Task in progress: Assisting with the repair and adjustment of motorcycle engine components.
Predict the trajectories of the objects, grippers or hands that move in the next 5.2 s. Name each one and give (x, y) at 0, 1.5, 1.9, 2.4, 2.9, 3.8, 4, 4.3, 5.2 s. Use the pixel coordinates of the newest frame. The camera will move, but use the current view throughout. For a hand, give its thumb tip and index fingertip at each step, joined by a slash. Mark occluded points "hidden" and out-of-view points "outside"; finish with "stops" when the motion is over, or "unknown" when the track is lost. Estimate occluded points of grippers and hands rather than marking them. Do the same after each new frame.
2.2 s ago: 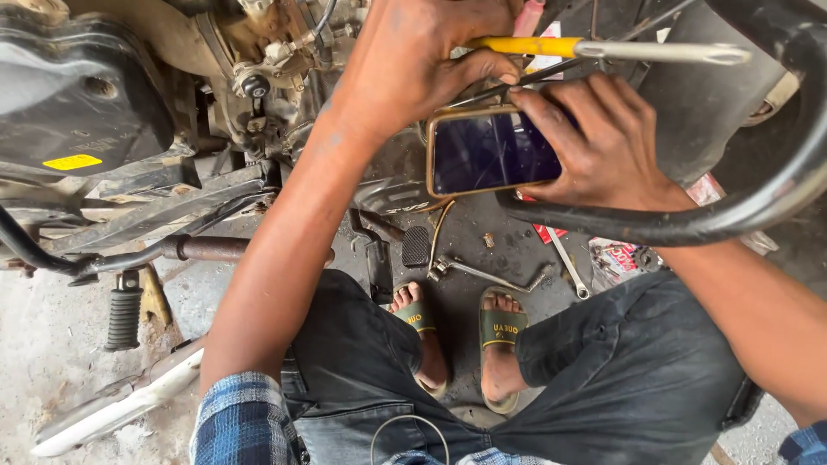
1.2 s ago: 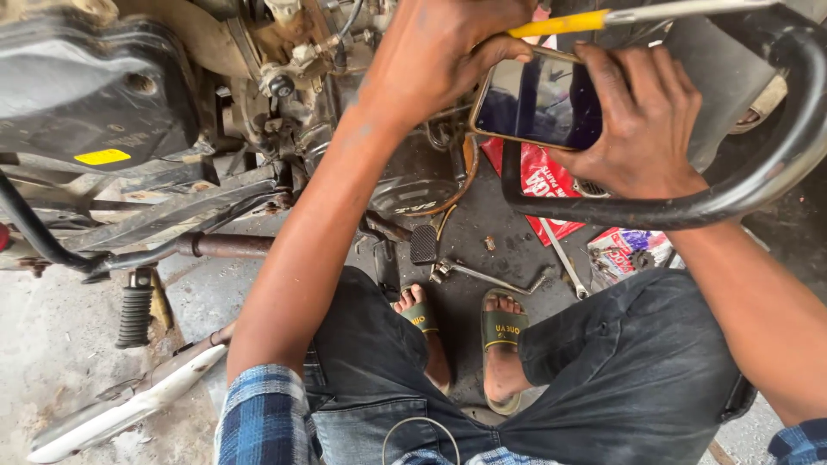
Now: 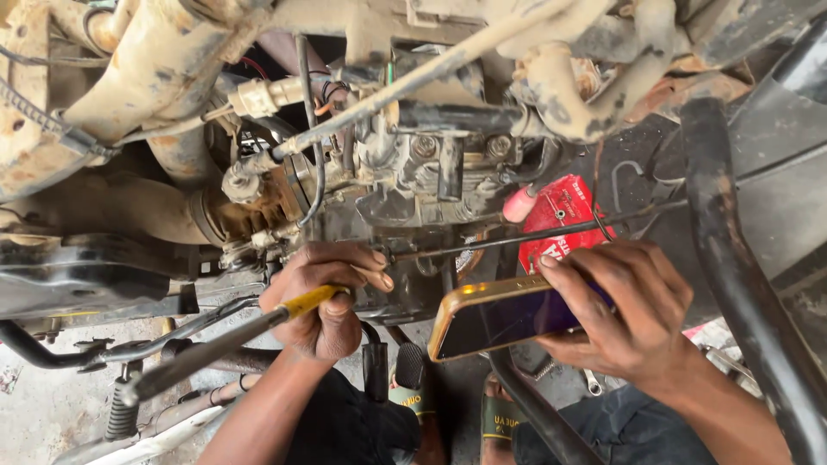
smartphone in tan case: (514, 314) (507, 318) (508, 315) (511, 300) (548, 268) (592, 253) (558, 262) (530, 258) hidden
yellow-handled screwdriver: (314, 300) (323, 300) (327, 297) (317, 305) (282, 317) (252, 358) (257, 358) (327, 338) (273, 290)
left hand: (339, 306)/(354, 276) (351, 288)/(361, 276) (352, 289)/(364, 274) (331, 325)/(349, 292) (283, 342)/(308, 324) (247, 395)/(285, 359) (256, 391)/(292, 357) (319, 369)/(329, 352) (264, 323)/(300, 299)
right hand: (535, 308)/(551, 260) (525, 319)/(539, 262) (517, 315)/(535, 261) (507, 313)/(550, 254) (550, 308)/(590, 243) (592, 277)/(591, 274) (556, 297)/(574, 301) (525, 274)/(560, 276) (482, 273)/(505, 269)

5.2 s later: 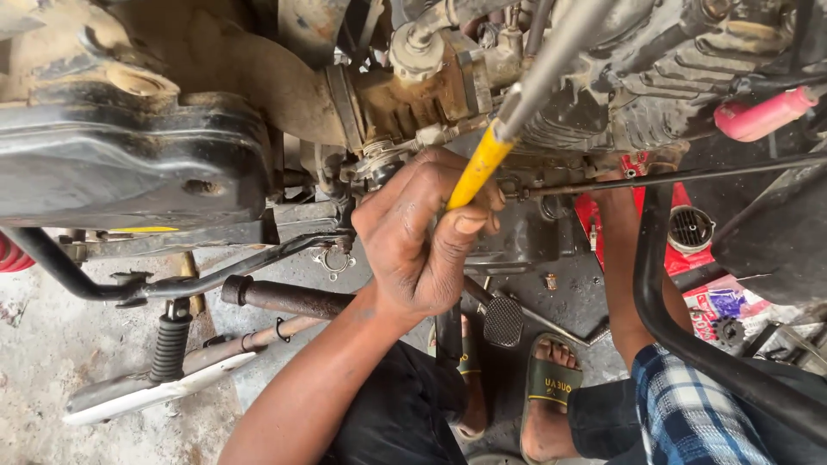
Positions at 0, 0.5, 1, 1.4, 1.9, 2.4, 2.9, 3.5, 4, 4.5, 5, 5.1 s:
yellow-handled screwdriver: (473, 178) (468, 169) (482, 178) (502, 175) (590, 274) (625, 218) (517, 196) (500, 187) (519, 180) (520, 169) (542, 149) (544, 154)
spark plug: (593, 236) (593, 236) (593, 236) (593, 236) (609, 234) (629, 230) (656, 226) (632, 148) (622, 131) (612, 127) hidden hidden
left hand: (485, 212)/(485, 200) (483, 209)/(481, 194) (500, 219)/(495, 205) (511, 222)/(505, 203) (634, 233)/(651, 254) (633, 236)/(638, 245) (544, 209)/(552, 214) (525, 188)/(536, 185) (541, 190)/(552, 189) (543, 176)/(551, 175) (560, 160)/(571, 166) (566, 161)/(575, 166)
right hand: (542, 231)/(564, 228) (534, 242)/(553, 237) (526, 237)/(541, 229) (528, 237)/(541, 228) (592, 246)/(602, 239) (580, 235)/(599, 216) (674, 210)/(664, 227) (644, 147)/(651, 129) (641, 146)/(643, 138) (639, 154)/(623, 140) (624, 155)/(612, 120) (608, 148)/(616, 127)

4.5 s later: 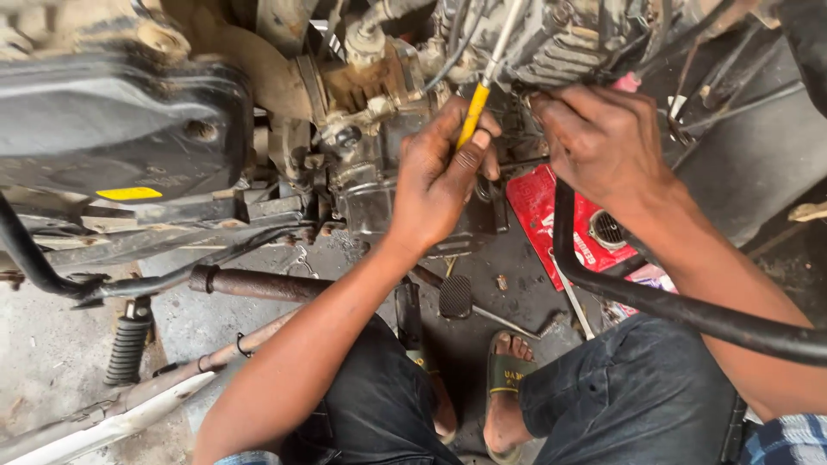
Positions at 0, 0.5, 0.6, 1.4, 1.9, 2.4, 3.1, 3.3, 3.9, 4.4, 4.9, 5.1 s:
yellow-handled screwdriver: (469, 127) (483, 109) (485, 112) (481, 121) (465, 136) (431, 113) (445, 114) (463, 111) (504, 125) (518, 128) (508, 135) (499, 139)
spark plug: (531, 97) hidden hidden hidden hidden hidden (536, 143) (540, 116) (551, 36) (562, 38) (550, 76) (553, 81)
left hand: (486, 130)/(491, 130) (496, 116)/(504, 121) (500, 114)/(507, 119) (499, 121)/(505, 120) (485, 140)/(491, 138) (455, 108)/(464, 99) (463, 104)/(470, 99) (486, 97)/(497, 89) (518, 123)/(508, 64) (520, 139)/(510, 65) (518, 139)/(508, 74) (516, 139)/(514, 86)
right hand: (554, 120)/(541, 109) (545, 124)/(533, 97) (533, 118)/(536, 101) (523, 93)/(555, 97) (545, 101)/(559, 95) (519, 92)/(547, 87) (525, 93)/(544, 74) (537, 89)/(547, 63) (531, 83)/(547, 71) (552, 96)/(552, 79) (534, 80)/(546, 74) (530, 92)/(549, 83)

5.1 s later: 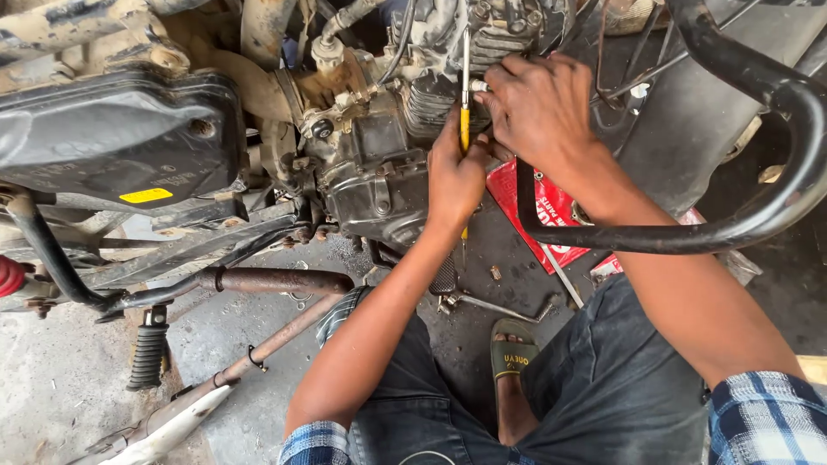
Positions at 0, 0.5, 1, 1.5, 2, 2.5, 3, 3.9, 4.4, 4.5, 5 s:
left hand: (480, 140)/(472, 96) (479, 140)/(472, 106) (480, 139)/(473, 109) (477, 137)/(477, 117) (481, 140)/(479, 120) (481, 140)/(477, 115) (476, 136)/(472, 111) (483, 138)/(473, 105) (483, 139)/(467, 96) stops

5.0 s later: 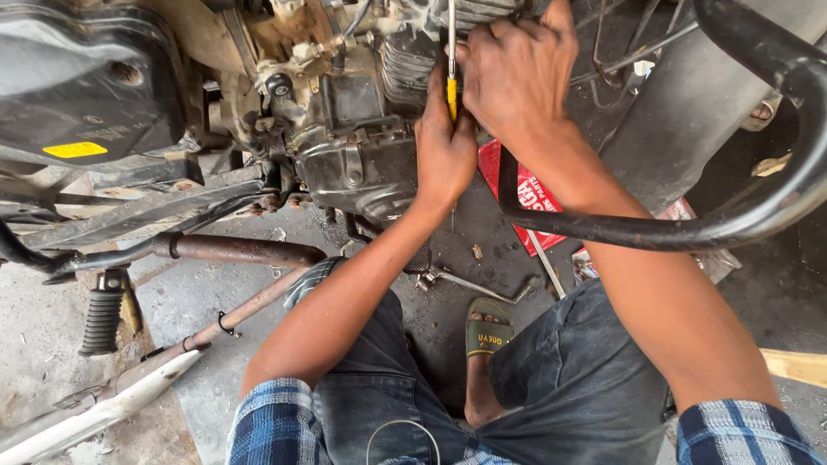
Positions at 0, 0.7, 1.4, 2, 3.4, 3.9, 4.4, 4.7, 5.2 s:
yellow-handled screwdriver: (452, 110) (452, 107) (444, 321) stops
spark plug: hidden hidden hidden hidden (442, 44) (442, 44) (442, 44) (449, 31) (441, 28)
silver ring spanner: (547, 264) (547, 264) (547, 264) (540, 262) (430, 196) (435, 156) (445, 142) (458, 138) (462, 129)
left hand: (460, 112)/(441, 52) (465, 101)/(448, 62) (518, 152)/(528, 162) (500, 130)/(503, 119) (380, 53)/(387, 38) (405, 59)/(400, 25) (424, 33)/outside (436, 40)/outside (435, 48)/outside
right hand: (471, 56)/(485, 51) (463, 51)/(493, 54) (550, 185)/(559, 186) (530, 254)/(536, 246) (439, 181)/(425, 189) (444, 143)/(427, 150) (448, 124)/(432, 136) (460, 120)/(446, 129) (457, 104)/(452, 96)

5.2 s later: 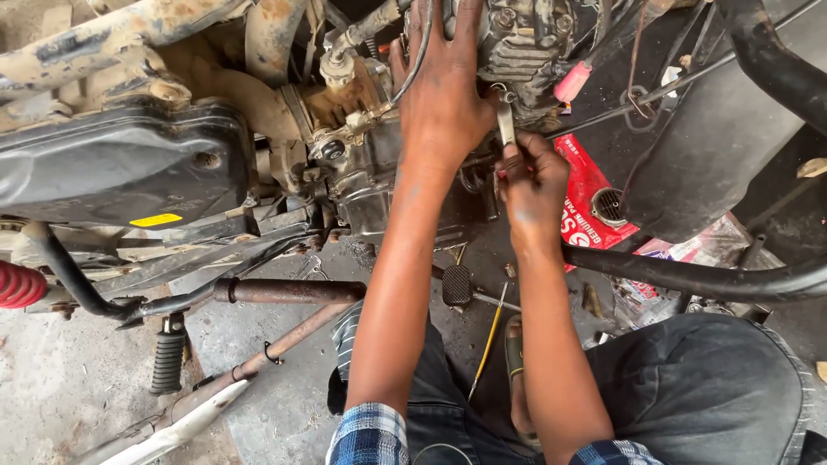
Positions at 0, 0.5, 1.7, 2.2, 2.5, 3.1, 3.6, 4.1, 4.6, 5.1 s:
silver ring spanner: (514, 174) (465, 192) (507, 180) (454, 182) (506, 181) (501, 178) (484, 194) (486, 187) (504, 180) (447, 172)
left hand: (486, 96)/outside (487, 99)/outside (485, 95)/outside (486, 102)/outside (485, 98)/outside (477, 93)/outside (486, 102)/outside (484, 86)/(454, 2) (479, 81)/outside (474, 97)/outside
right hand: (507, 146)/(501, 138) (484, 150)/(473, 157) (506, 141)/(490, 152) (479, 155)/(466, 157) (505, 150)/(487, 159) (503, 144)/(492, 148) (492, 153)/(479, 155) (487, 143)/(482, 142) (496, 142)/(481, 145) (461, 148)/(457, 151)

